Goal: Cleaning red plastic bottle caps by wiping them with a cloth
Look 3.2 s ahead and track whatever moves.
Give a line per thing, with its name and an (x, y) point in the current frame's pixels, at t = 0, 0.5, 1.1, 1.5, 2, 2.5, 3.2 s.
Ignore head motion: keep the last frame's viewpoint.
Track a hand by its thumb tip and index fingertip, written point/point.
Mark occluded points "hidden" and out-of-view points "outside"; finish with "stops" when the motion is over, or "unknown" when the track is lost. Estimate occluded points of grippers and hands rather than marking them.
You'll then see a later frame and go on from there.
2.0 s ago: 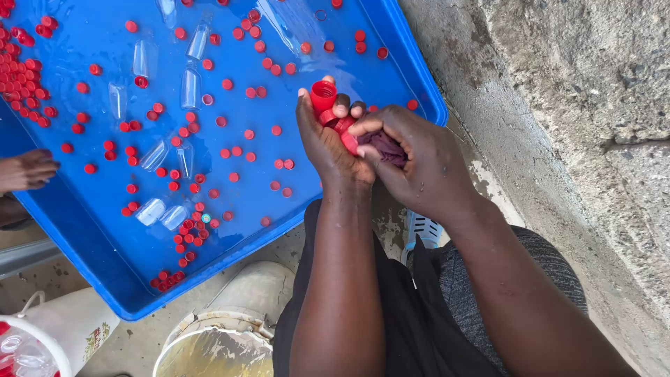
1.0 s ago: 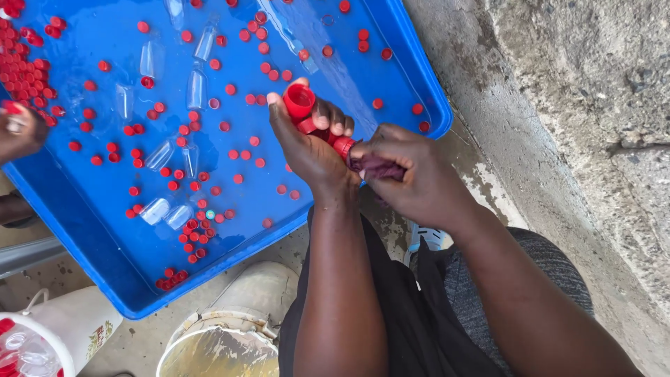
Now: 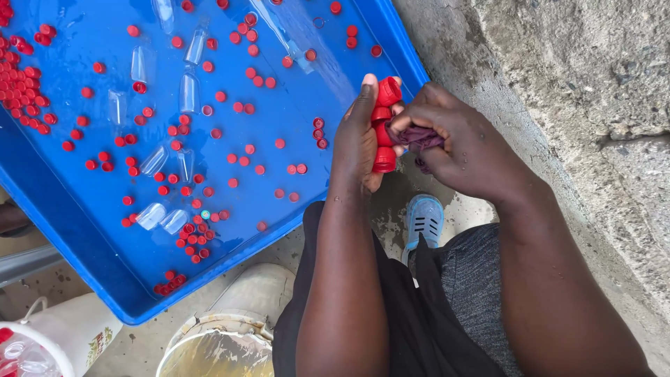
purple cloth: (421, 138) (459, 112) (436, 109) (438, 139) (395, 90) (389, 77) hidden
handful of red bottle caps: (384, 124) (375, 109) (399, 123) (377, 101) (331, 109) (375, 107) (377, 111)
left hand: (368, 78)/(401, 81) (349, 79)/(380, 68) (394, 80)/(418, 68) (408, 93)/(398, 78) (286, 85)/(318, 73) (337, 79)/(368, 66) (340, 80)/(375, 71)
right hand: (431, 149)/(392, 135) (445, 81)/(444, 78) (436, 116)/(417, 87) (417, 113)/(407, 96) (403, 71)/(403, 72) (381, 96)/(377, 92) (374, 118)/(369, 104)

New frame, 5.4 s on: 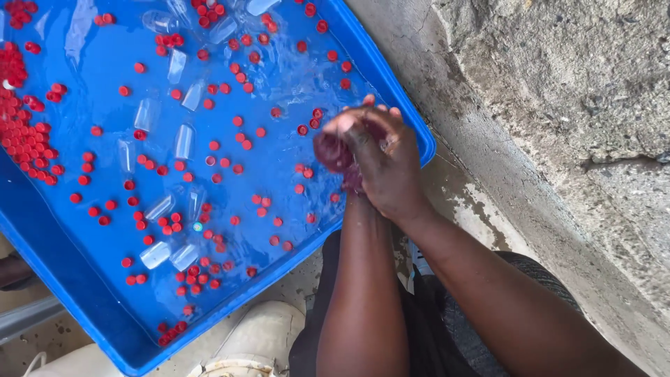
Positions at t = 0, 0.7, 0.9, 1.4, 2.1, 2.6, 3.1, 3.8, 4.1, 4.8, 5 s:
purple cloth: (341, 155) (386, 101) (405, 105) (399, 113) (422, 107) (400, 123) (414, 124) (410, 116) (447, 89) (430, 99) (413, 116)
handful of red bottle caps: (375, 130) (349, 122) (360, 113) (368, 131) (368, 111) (365, 125) (368, 116) (369, 124) (364, 127) (384, 112) (377, 114)
left hand: (330, 117)/(331, 98) (360, 103)/(348, 93) (384, 106)/(367, 87) (352, 98)/(365, 113) (379, 106)/(375, 79) (352, 98)/(374, 97) (371, 101)/(376, 80) (362, 102)/(377, 101) (341, 96)/(377, 99) (400, 110)/(393, 90) (386, 102)/(378, 78)
right hand: (360, 123)/(351, 104) (368, 101)/(373, 81) (417, 61)/(398, 72) (385, 111)/(384, 100) (397, 92)/(401, 89) (381, 121)/(368, 102) (399, 100)/(386, 93) (390, 120)/(382, 100) (423, 85)/(422, 67) (413, 73)/(419, 81) (413, 78)/(412, 85)

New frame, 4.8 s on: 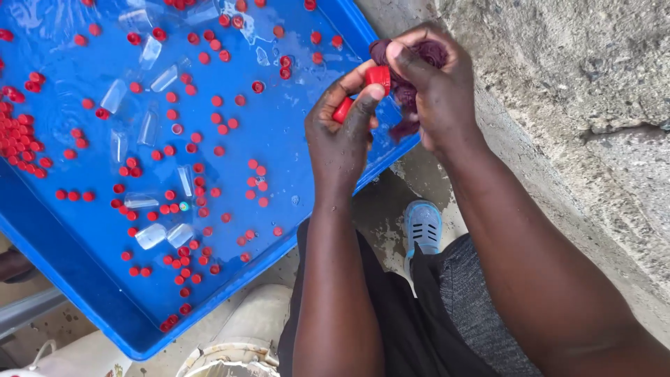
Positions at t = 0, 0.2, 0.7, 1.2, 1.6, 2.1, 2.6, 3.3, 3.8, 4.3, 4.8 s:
purple cloth: (410, 75) (394, 95) (391, 102) (425, 85) (404, 79) (383, 96) (365, 129) (410, 105) (409, 69) (394, 80) (377, 118)
handful of red bottle caps: (362, 92) (355, 94) (351, 113) (369, 115) (357, 120) (360, 117) (335, 91) (360, 92) (368, 105) (348, 103) (354, 97)
left hand: (377, 89)/(371, 66) (362, 80)/(354, 54) (338, 79)/(341, 47) (380, 104)/(386, 102) (368, 98)/(372, 95) (346, 94)/(358, 89) (316, 89)/(329, 94) (360, 91)/(361, 75) (360, 88)/(367, 89) (327, 83)/(340, 87) (335, 85)/(355, 87)
right hand: (391, 46)/(398, 55) (390, 52)/(392, 60) (352, 117)/(353, 86) (389, 66)/(391, 68) (388, 66)/(381, 60) (384, 62)/(379, 62) (342, 144)/(330, 119) (401, 66)/(392, 87) (390, 51)/(389, 49) (369, 85)/(371, 43) (348, 126)/(345, 98)

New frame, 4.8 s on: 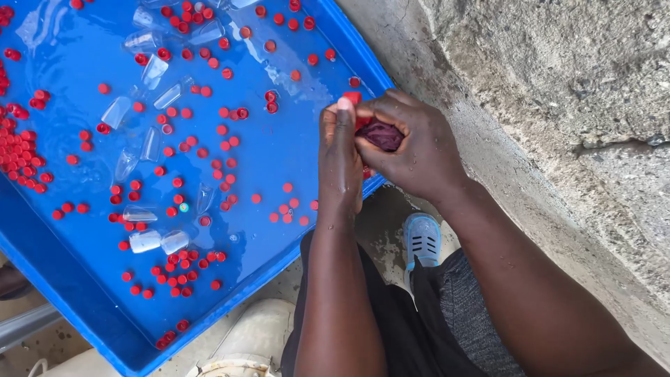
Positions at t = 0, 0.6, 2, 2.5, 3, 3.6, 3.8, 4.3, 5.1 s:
purple cloth: (381, 135) (395, 108) (365, 152) (379, 160) (358, 168) (409, 137) (433, 95) (398, 107) (378, 111)
handful of red bottle caps: (358, 115) (347, 127) (286, 121) (303, 121) (288, 120) (318, 124) (355, 130) (229, 336) hidden
left hand: (341, 104)/(359, 105) (311, 112)/(357, 115) (295, 106)/(290, 116) (302, 102)/(299, 114) (275, 103)/(283, 115) (298, 100)/(309, 110) (335, 104)/(342, 105) (188, 308)/(231, 297) (214, 304)/(231, 320)
right hand: (353, 143)/(351, 116) (358, 127)/(359, 98) (336, 167)/(335, 154) (348, 145)/(347, 149) (337, 183)/(322, 157) (383, 149)/(369, 124) (418, 83)/(412, 58) (378, 101)/(369, 83) (355, 116)/(343, 97)

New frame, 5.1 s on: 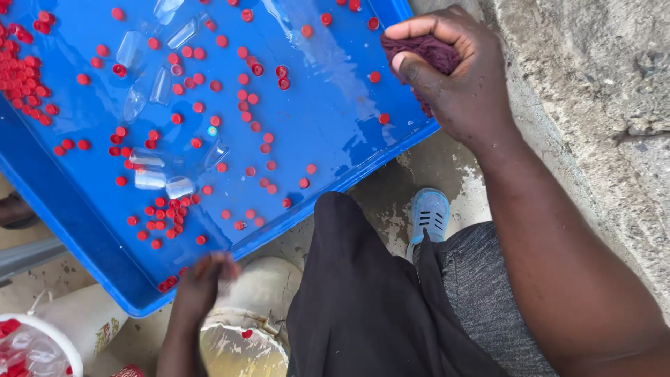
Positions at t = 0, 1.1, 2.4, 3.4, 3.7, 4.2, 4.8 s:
purple cloth: (425, 54) (404, 63) (421, 89) (462, 67) (410, 73) (440, 80) (420, 63)
handful of red bottle caps: hidden (336, 73) (367, 72) (394, 77) (379, 94) (390, 84) (370, 87)
left hand: (219, 252)/(234, 270) (348, 85)/(354, 74) (380, 58)/(378, 43) (393, 61)/(408, 62) (362, 54)/(370, 87) (391, 68)/(403, 57) (345, 62)/(375, 57)
right hand: (398, 58)/(388, 33) (388, 35)/(380, 27) (422, 69)/(395, 55) (482, 17)/(465, 21) (385, 83)/(387, 45) (421, 46)/(422, 42) (412, 62)/(419, 36)

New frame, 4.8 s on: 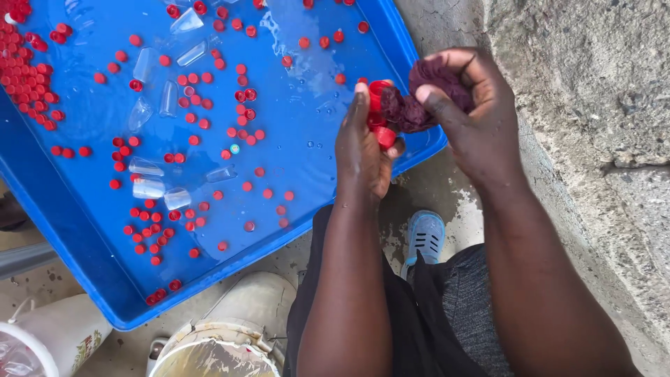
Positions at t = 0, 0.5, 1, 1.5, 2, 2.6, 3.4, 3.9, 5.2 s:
purple cloth: (429, 92) (423, 115) (438, 111) (430, 136) (437, 111) (450, 104) (428, 134) (438, 114) (451, 101)
handful of red bottle caps: (380, 111) (380, 103) (388, 101) (391, 91) (400, 104) (405, 93) (390, 94) (394, 97) (393, 105)
left hand: (359, 88)/(385, 84) (357, 82)/(384, 78) (389, 82)/(397, 64) (399, 85)/(408, 61) (392, 79)/(413, 86) (397, 80)/(401, 86) (372, 79)/(388, 56) (380, 82)/(394, 82) (405, 91)/(377, 112)
right hand: (422, 91)/(429, 69) (407, 122)/(414, 106) (415, 97)/(407, 79) (409, 112)/(405, 79) (407, 111)/(409, 87) (451, 69)/(442, 58) (412, 103)/(413, 110) (402, 111)/(409, 97) (443, 68)/(446, 55)

